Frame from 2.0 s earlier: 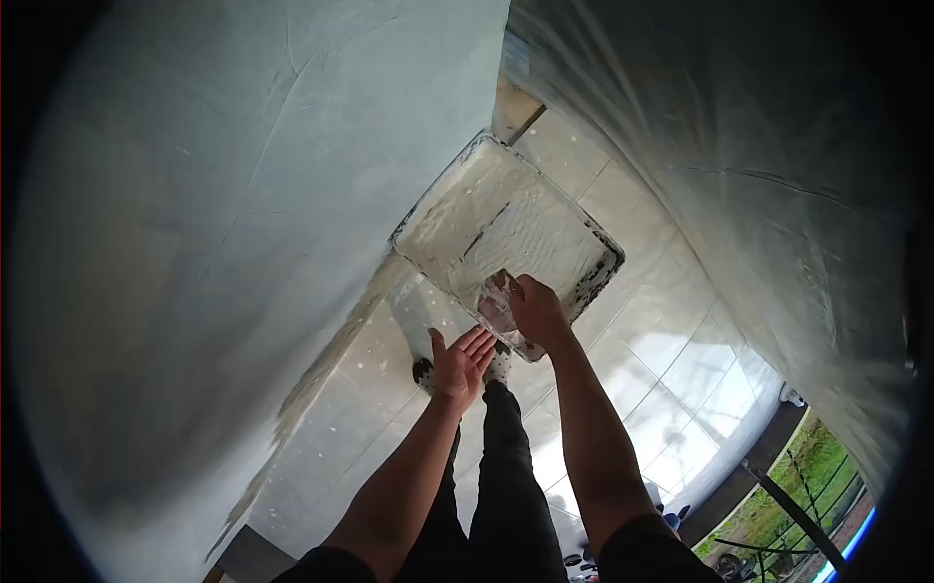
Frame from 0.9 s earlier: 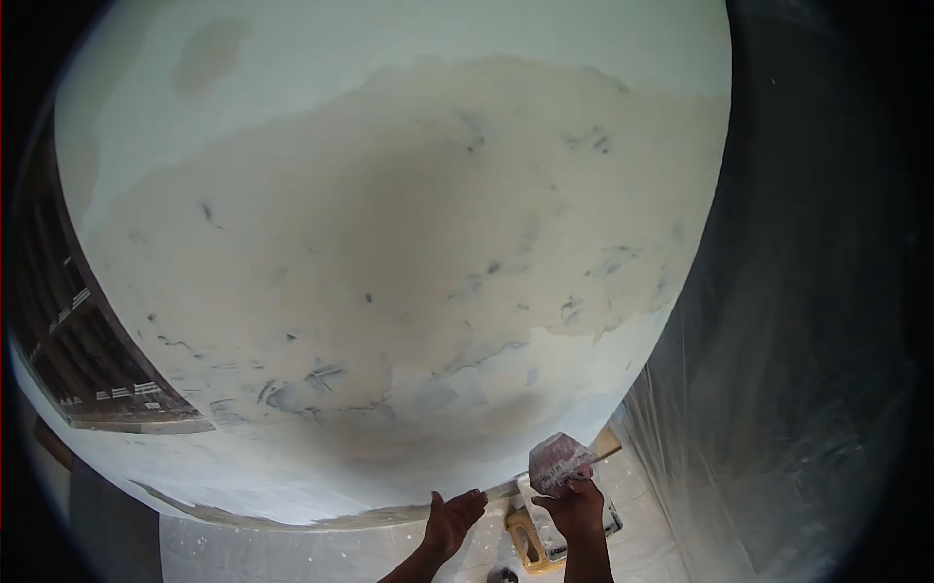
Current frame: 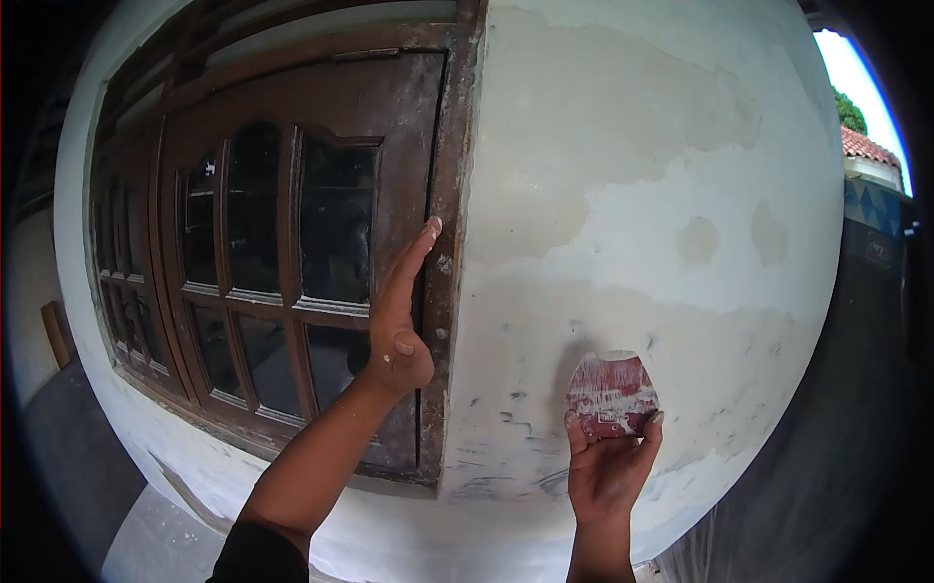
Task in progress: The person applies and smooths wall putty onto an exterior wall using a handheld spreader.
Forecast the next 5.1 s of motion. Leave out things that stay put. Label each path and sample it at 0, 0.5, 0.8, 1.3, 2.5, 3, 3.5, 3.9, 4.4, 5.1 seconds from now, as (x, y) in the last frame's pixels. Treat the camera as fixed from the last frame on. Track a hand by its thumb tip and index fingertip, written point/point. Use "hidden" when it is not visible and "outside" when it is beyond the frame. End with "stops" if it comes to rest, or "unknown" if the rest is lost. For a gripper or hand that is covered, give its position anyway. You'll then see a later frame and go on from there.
red plastic putty spreader: (611, 395) (544, 286) (532, 280) (538, 274) (557, 309) (549, 295) (539, 286) (540, 290) (547, 271) (551, 283)
left hand: (400, 344)/(424, 226) (432, 323)/(444, 208) (425, 325)/(444, 211) unknown
right hand: (661, 411)/(628, 385) (524, 348)/(533, 303) (511, 339)/(516, 299) (523, 327)/(527, 287) (543, 358)/(541, 325) (526, 347)/(526, 310) (525, 335)/(520, 301) (524, 340)/(517, 309) (531, 326)/(526, 285) (535, 336)/(531, 301)

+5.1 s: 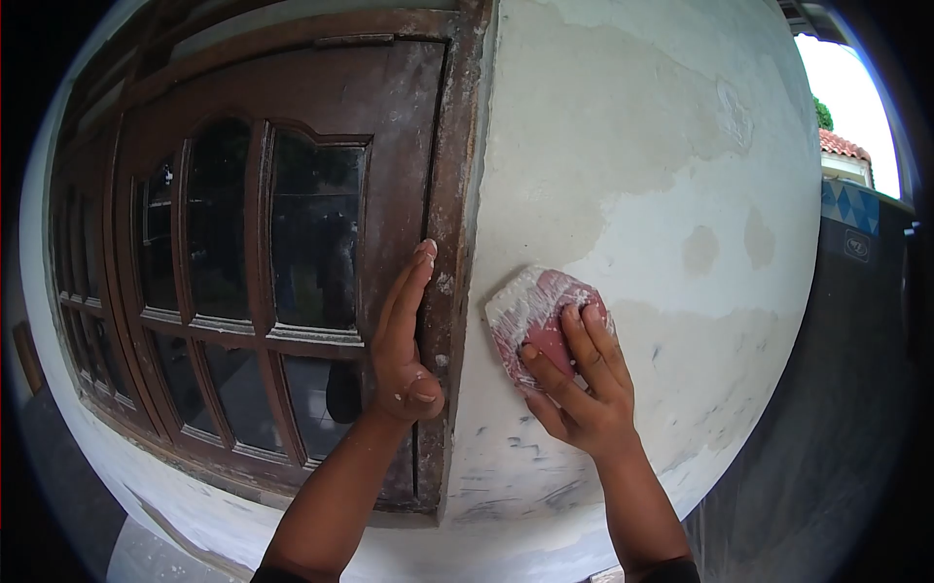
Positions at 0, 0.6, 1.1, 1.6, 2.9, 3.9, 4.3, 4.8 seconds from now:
red plastic putty spreader: (546, 329) (531, 313) (526, 334) (541, 347) (531, 360) (544, 319) (552, 325) (530, 315)
right hand: (531, 384)/(527, 352) (519, 369)/(513, 333) (522, 385)/(512, 357) (530, 398)/(525, 367) (518, 404)/(511, 379) (530, 375)/(526, 339) (534, 382)/(535, 345) (520, 374)/(514, 338)

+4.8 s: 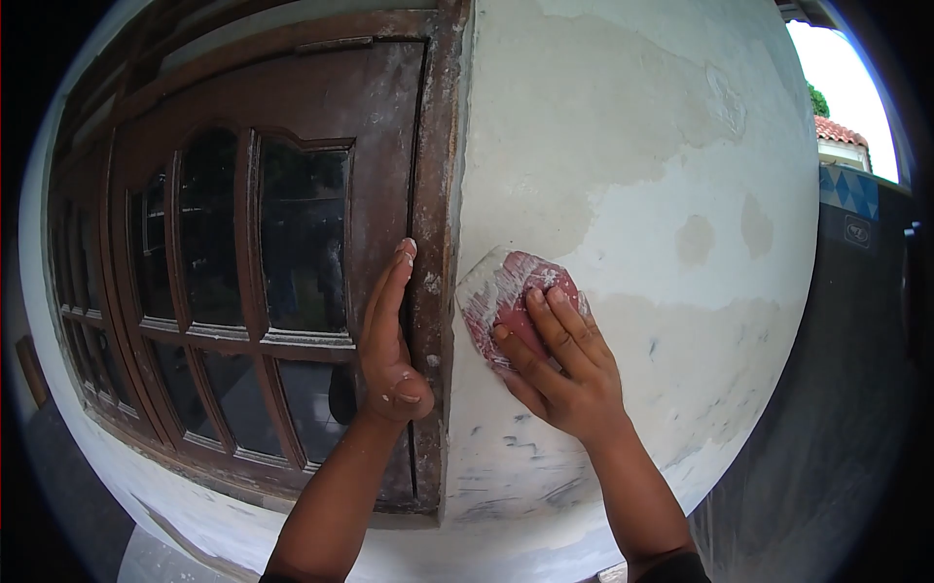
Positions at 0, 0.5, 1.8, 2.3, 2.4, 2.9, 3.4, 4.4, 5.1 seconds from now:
red plastic putty spreader: (518, 312) (518, 308) (542, 330) (556, 345) (557, 335) (548, 318) (533, 289) (514, 335) (520, 324)
right hand: (511, 372)/(502, 336) (510, 366)/(500, 328) (529, 383)/(523, 348) (537, 396)/(537, 362) (541, 387)/(542, 352) (524, 372)/(525, 333) (509, 354)/(513, 310) (502, 389)/(495, 355) (504, 382)/(499, 345)

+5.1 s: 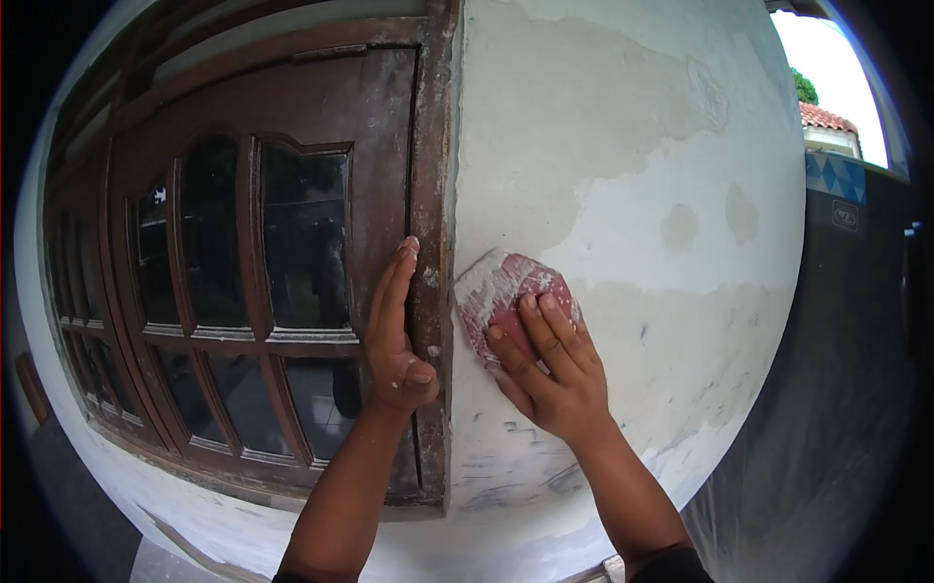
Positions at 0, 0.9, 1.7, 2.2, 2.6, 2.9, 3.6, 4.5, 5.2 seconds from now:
red plastic putty spreader: (515, 312) (604, 434) (684, 518) outside outside stops
right hand: (502, 368)/(496, 332) (597, 476)/(611, 438) (705, 517)/(692, 517) outside outside stops

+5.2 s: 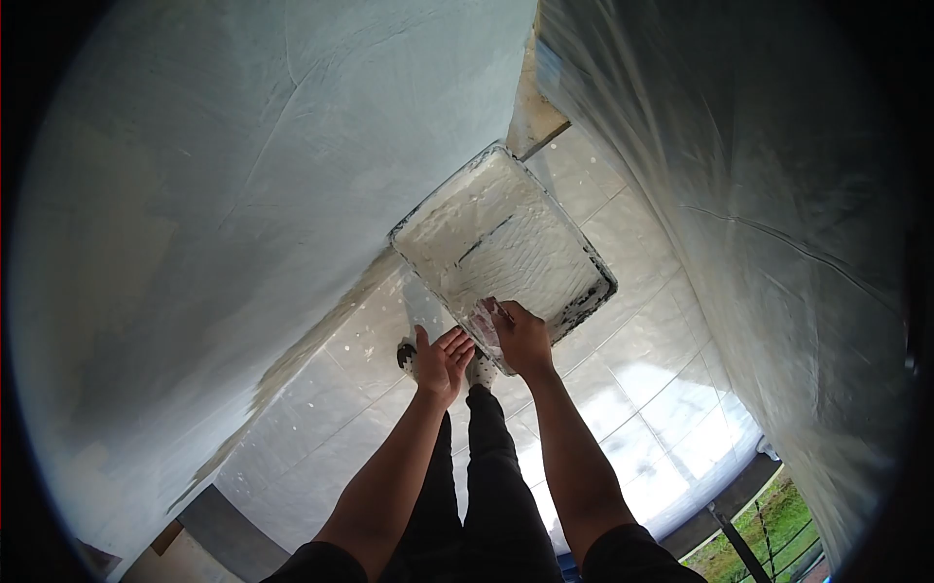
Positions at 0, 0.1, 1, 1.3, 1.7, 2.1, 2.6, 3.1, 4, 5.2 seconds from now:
red plastic putty spreader: (486, 322) (488, 320) (490, 308) (480, 320) (485, 312) (506, 312) (286, 455) hidden hidden hidden
left hand: (413, 326)/(461, 329) (412, 326)/(461, 329) (413, 325)/(461, 329) (412, 326)/(461, 330) (412, 326)/(461, 329) (386, 345)/(435, 341) (193, 544)/(228, 485) unknown
right hand: (499, 317)/(499, 308) (500, 314)/(501, 306) (500, 301)/(506, 298) (487, 319)/(489, 311) (497, 301)/(501, 297) (530, 308)/(523, 299) (356, 517)/(304, 434) unknown

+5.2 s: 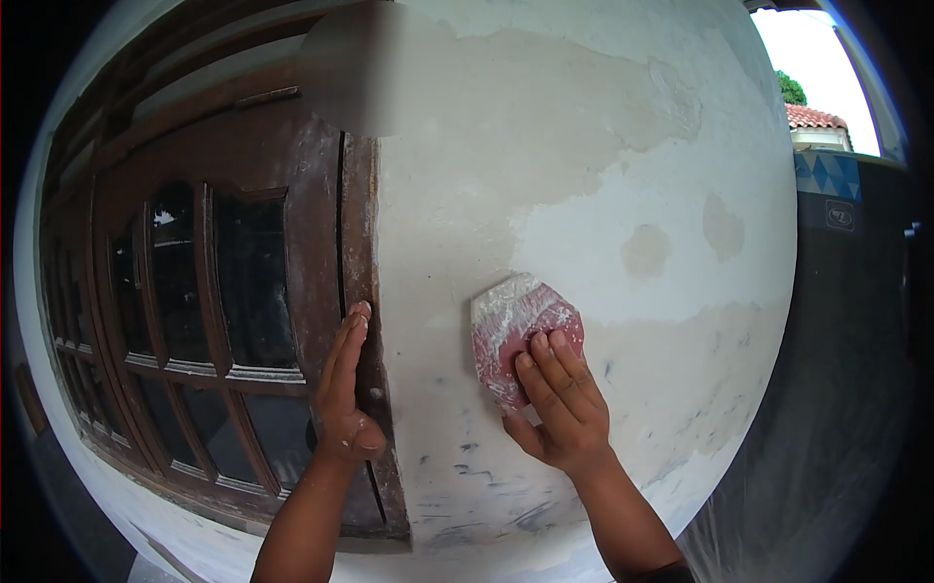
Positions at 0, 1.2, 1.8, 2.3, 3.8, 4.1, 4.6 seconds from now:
red plastic putty spreader: (525, 337) (508, 342) (530, 365) (523, 350) (539, 356) (508, 348) (534, 366)
right hand: (510, 400)/(521, 355) (492, 405)/(501, 360) (514, 420)/(525, 378) (507, 409)/(515, 367) (515, 409)/(524, 364) (492, 404)/(498, 363) (516, 420)/(526, 380)

